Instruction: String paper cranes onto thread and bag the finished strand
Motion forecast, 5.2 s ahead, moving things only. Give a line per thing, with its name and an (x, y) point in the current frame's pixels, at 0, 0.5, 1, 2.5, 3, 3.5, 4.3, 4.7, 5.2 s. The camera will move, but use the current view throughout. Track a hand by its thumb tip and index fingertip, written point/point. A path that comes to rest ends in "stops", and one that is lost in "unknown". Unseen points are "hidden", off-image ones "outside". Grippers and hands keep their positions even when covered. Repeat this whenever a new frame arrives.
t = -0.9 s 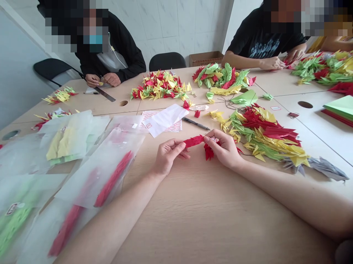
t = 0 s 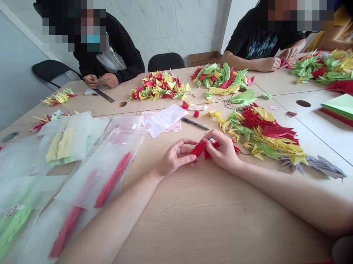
strand of red paper cranes: (203, 147) (204, 151) (204, 151) (203, 149) (203, 146) (203, 148) (200, 147) (204, 145) (204, 140)
left hand: (198, 157)/(197, 147) (201, 159)/(198, 161) (200, 157)/(196, 160) (181, 142)/(181, 148) (164, 142)/(162, 139) (178, 150)/(181, 135) (163, 151)/(168, 147) (164, 151)/(173, 142) (189, 151)/(191, 152)
right hand: (204, 139)/(205, 145) (203, 142)/(204, 147) (201, 142)/(201, 147) (202, 143)/(198, 134) (214, 147)/(206, 141) (216, 142)/(209, 142) (208, 151)/(199, 143) (209, 145)/(204, 146) (208, 140)/(208, 140)

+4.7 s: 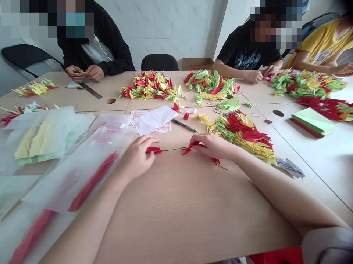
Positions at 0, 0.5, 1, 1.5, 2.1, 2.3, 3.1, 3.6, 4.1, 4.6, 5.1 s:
strand of red paper cranes: (191, 147) (191, 142) (190, 146) (196, 148) (182, 152) (183, 151) (192, 150) (192, 151) (192, 150) (191, 149) (186, 148)
left hand: (152, 152)/(161, 143) (176, 152)/(178, 153) (166, 151)/(171, 140) (175, 152)/(175, 147) (145, 154)/(151, 145) (151, 152)/(155, 141) (189, 150)/(190, 149) (191, 154)/(194, 148) (192, 153)/(192, 148) (194, 152)/(194, 146) (189, 150)/(189, 145)
right hand: (195, 147)/(191, 148) (195, 142)/(195, 142) (201, 143)/(197, 135) (206, 148)/(201, 145) (192, 178)/(186, 178) (191, 179)/(186, 178) (199, 152)/(196, 147) (200, 148)/(195, 144) (200, 152)/(195, 143) (200, 149)/(198, 141) (201, 144)/(201, 140)

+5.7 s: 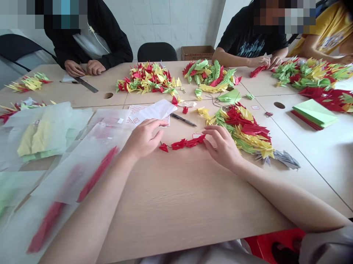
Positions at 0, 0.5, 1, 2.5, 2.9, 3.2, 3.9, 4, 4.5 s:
left hand: (166, 134)/(172, 128) (169, 152)/(170, 140) (160, 146)/(167, 139) (177, 143)/(177, 138) (177, 143)/(177, 140) (176, 141)/(175, 140) (177, 146)/(176, 146) (177, 146)/(177, 145) (176, 141)/(175, 140)

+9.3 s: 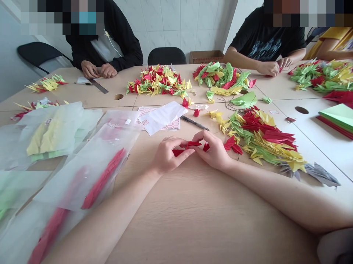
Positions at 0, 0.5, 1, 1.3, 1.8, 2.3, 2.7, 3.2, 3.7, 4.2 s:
strand of red paper cranes: (194, 144) (195, 144) (196, 145) (194, 146) (193, 146) (192, 145) (192, 144) (191, 147) stops
left hand: (192, 149)/(192, 149) (189, 146)/(194, 144) (190, 147)/(194, 144) (190, 147)/(192, 130) (187, 144)/(189, 149) (188, 148)/(189, 141) (188, 147)/(188, 143) (189, 147)/(190, 144) (191, 150)/(194, 151) (190, 147)/(189, 147)

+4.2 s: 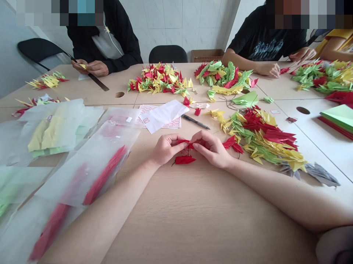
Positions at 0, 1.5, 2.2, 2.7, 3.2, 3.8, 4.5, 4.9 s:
strand of red paper cranes: (190, 147) (190, 152) stops
left hand: (191, 145)/(190, 145) (191, 146)/(189, 151) (193, 152)/(190, 155) (192, 152)/(190, 155) (192, 153)/(188, 154) (195, 153)/(186, 149) (193, 148)/(188, 150) (191, 145)/(186, 147)
right hand: (193, 143)/(192, 145) (190, 151)/(193, 154) stops

